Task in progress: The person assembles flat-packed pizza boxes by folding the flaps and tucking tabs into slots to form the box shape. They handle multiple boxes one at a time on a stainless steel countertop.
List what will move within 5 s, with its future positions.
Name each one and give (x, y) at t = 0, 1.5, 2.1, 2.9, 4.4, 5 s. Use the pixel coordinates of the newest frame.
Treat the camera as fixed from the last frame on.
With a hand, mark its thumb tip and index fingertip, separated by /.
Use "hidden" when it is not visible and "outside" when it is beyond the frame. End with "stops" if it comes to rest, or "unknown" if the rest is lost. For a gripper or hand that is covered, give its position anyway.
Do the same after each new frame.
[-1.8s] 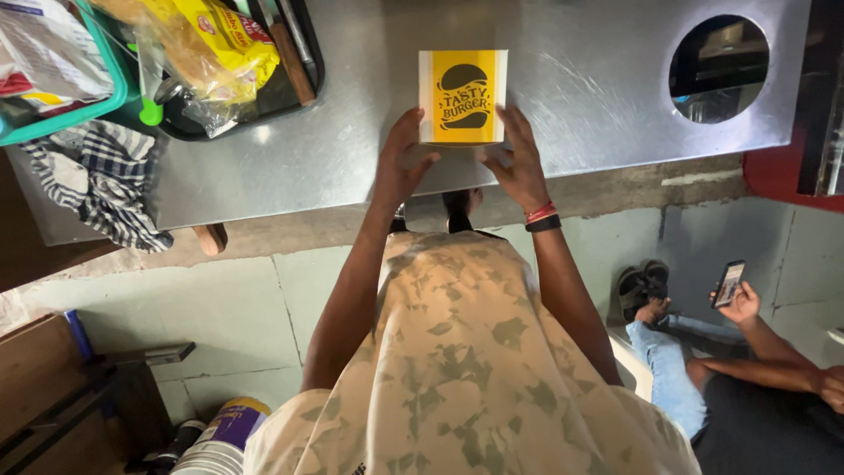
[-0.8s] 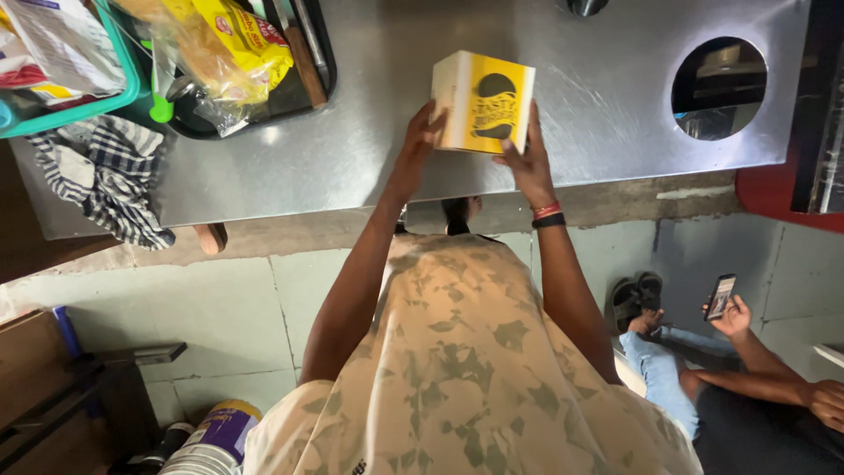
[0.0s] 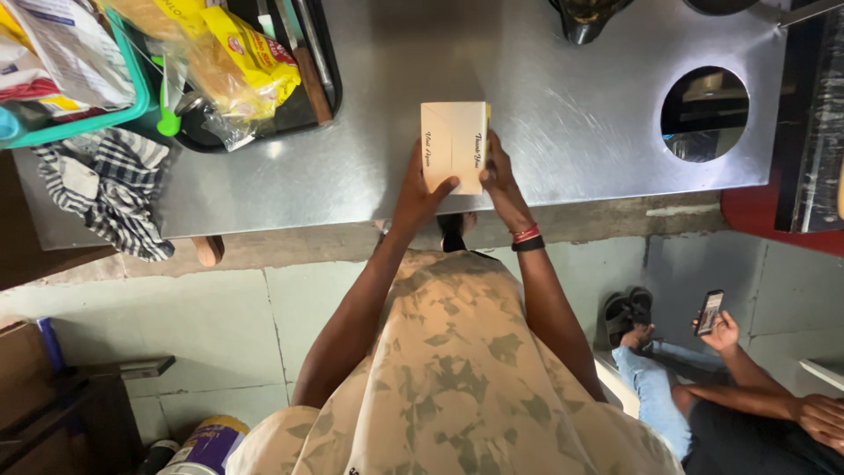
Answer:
yellow and white burger box: (454, 148) outside outside outside outside outside
left hand: (458, 178)/(432, 135) (495, 63)/(488, 58) (389, 173)/(370, 157) outside outside outside
right hand: (478, 172)/(493, 135) (545, 105)/(545, 86) (612, 138)/(611, 150) outside outside outside

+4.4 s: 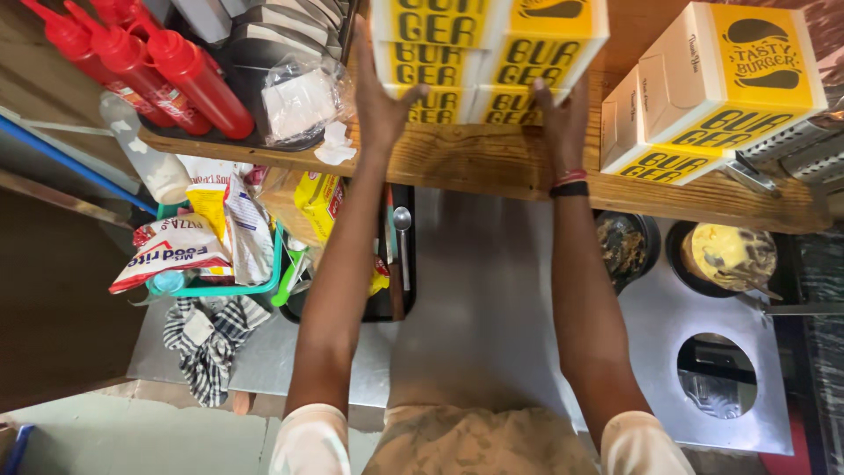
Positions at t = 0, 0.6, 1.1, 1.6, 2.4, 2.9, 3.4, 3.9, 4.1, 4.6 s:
yellow and white burger box: (435, 18) (376, 10) (305, 26) hidden hidden hidden hidden hidden hidden hidden
stack of four yellow burger boxes: (481, 79) (439, 64) (409, 82) (409, 82) (409, 82) hidden hidden hidden hidden hidden
stack of two yellow burger boxes: (712, 95) (712, 95) (660, 123) (516, 74) (471, 81) hidden hidden hidden hidden hidden
stack of flat white pizza boxes: hidden hidden hidden hidden hidden hidden hidden (789, 429) (789, 429) (814, 435)
left hand: (430, 86)/(356, 17) (389, 73)/(311, 5) (457, 321)/(446, 280) (394, 344)/(384, 318) (409, 359)/(407, 337) (511, 433)/(520, 416) outside (701, 394)/(699, 393) (699, 395)/(690, 393) (768, 423)/(761, 415)
right hand: (539, 82)/(557, 65) (505, 94)/(545, 62) (648, 170)/(676, 137) (542, 83)/(596, 39) (541, 157)/(564, 121) outside outside outside outside outside

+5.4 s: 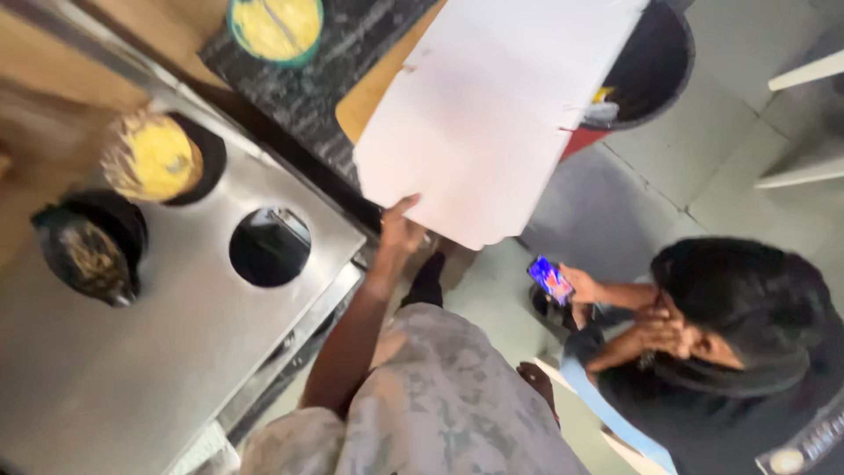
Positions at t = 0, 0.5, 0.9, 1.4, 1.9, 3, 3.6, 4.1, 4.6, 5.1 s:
stack of flat white pizza boxes: (491, 112) (416, 121) (427, 121) (429, 121) (433, 123) (431, 140) (433, 138) (433, 137) (305, 268) (305, 268)
red and white pizza box: hidden hidden hidden hidden hidden (433, 139) (435, 136) (439, 134) (452, 160) (419, 318)
left hand: (415, 197)/(417, 181) (352, 192)/(341, 189) (350, 195)/(342, 205) (342, 185)/(311, 170) (339, 165)/(308, 150) (358, 198)/(342, 179) (365, 199)/(349, 184) (350, 173)/(350, 171) (366, 249)/(361, 235) (310, 454)/(296, 467)
right hand: (508, 355)/(511, 345) (513, 386)/(513, 375) (512, 379)/(509, 370) (508, 369)/(508, 357) (512, 372)/(509, 360) (455, 236)/(457, 238) (463, 227)/(466, 221) (477, 194)/(476, 194) (474, 262)/(482, 270) (472, 273)/(454, 254)

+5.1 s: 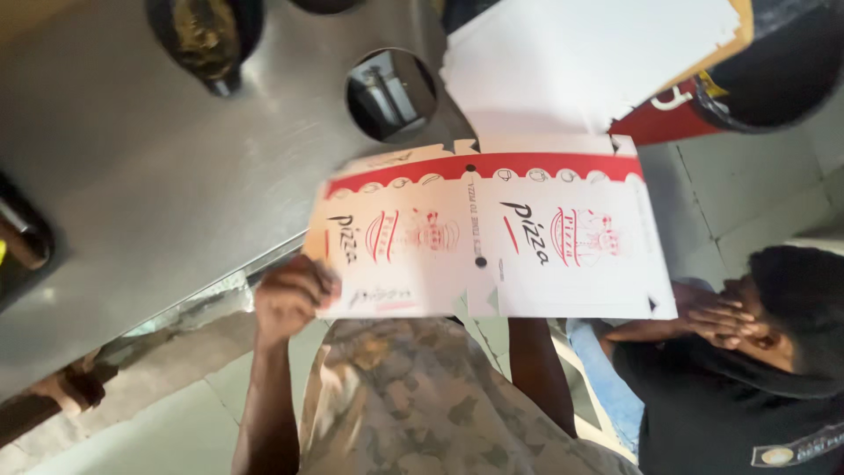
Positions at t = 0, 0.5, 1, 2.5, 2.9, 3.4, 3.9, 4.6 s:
red and white pizza box: (481, 231) (346, 294) (226, 222) (202, 245) (210, 239) (245, 231) (244, 239) (235, 231)
left hand: (334, 303)/(317, 308) (201, 460)/outside (219, 367)/(211, 376) (195, 300)/(175, 277) (234, 266)/(217, 251) (268, 256)/(258, 227) (297, 263)/(291, 232) (276, 270)/(269, 247)
right hand: (538, 217)/(527, 192) (422, 228)/(412, 195) (291, 226)/(299, 205) (324, 246)/(328, 246) (320, 281)/(307, 266) (335, 235)/(325, 220) (247, 233)/(271, 222) (245, 248)/(249, 200)

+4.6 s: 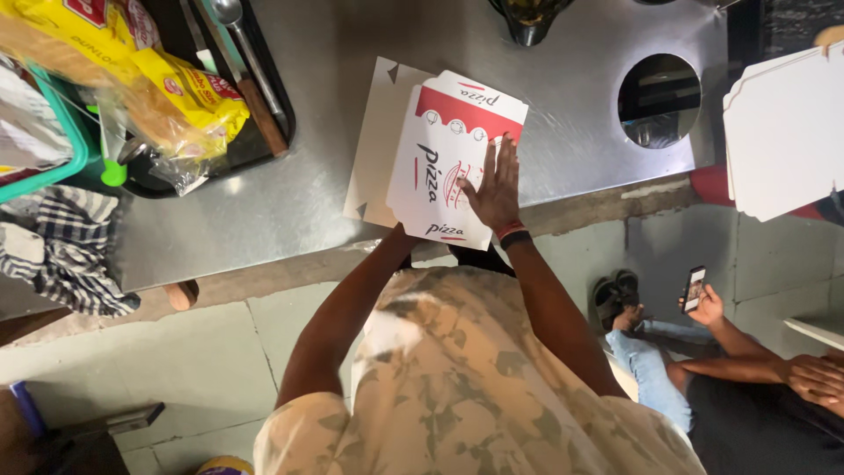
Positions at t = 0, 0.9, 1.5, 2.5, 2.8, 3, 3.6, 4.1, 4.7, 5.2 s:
red and white pizza box: (446, 158) (439, 161) (432, 163) (458, 155) (447, 158) (451, 160) (400, 166) (390, 164) stops
left hand: (460, 216)/(460, 190) (426, 255)/(424, 250) (446, 266)/(439, 232) (442, 218)/(453, 160) (441, 221)/(453, 159) (440, 221)/(456, 158) (436, 219)/(438, 167) (381, 207)/(350, 178) (342, 236)/(322, 188) (344, 226)/(321, 174)
right hand: (456, 183)/(495, 141) (441, 253)/(484, 206) (458, 251)/(482, 229) (526, 198)/(507, 186) (517, 162)/(498, 143) (514, 147)/(494, 127) (453, 138)/(474, 104) (426, 139)/(452, 103) (419, 138)/(448, 104) (419, 136)/(442, 103)

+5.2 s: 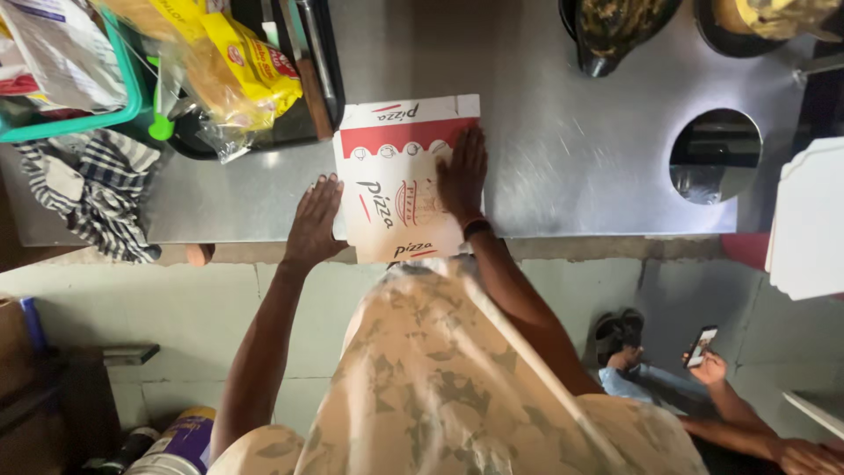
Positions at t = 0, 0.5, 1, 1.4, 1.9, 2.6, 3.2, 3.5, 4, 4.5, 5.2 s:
red and white pizza box: (409, 179) (405, 178) (408, 177) (411, 179) (414, 186) (406, 172) (393, 175) (390, 181) (392, 186) (477, 164) (489, 167)
left hand: (356, 237)/(341, 185) (444, 204)/(443, 156) (464, 202)/(463, 151) (466, 205)/(468, 153) (380, 210)/(345, 184) (372, 213)/(337, 185) (346, 254)/(334, 265) (342, 257)/(335, 273) (303, 257)/(334, 266) (396, 272)/(398, 259) (423, 309)/(421, 298)
right hand: (440, 158)/(467, 128) (480, 159)/(464, 131) (482, 210)/(475, 184) (492, 248)/(481, 223) (492, 235)/(480, 219) (489, 235)/(485, 218) (468, 258)/(482, 235) (461, 255)/(457, 222) (463, 243)/(464, 214) (521, 211)/(524, 207) (524, 198)/(535, 190)

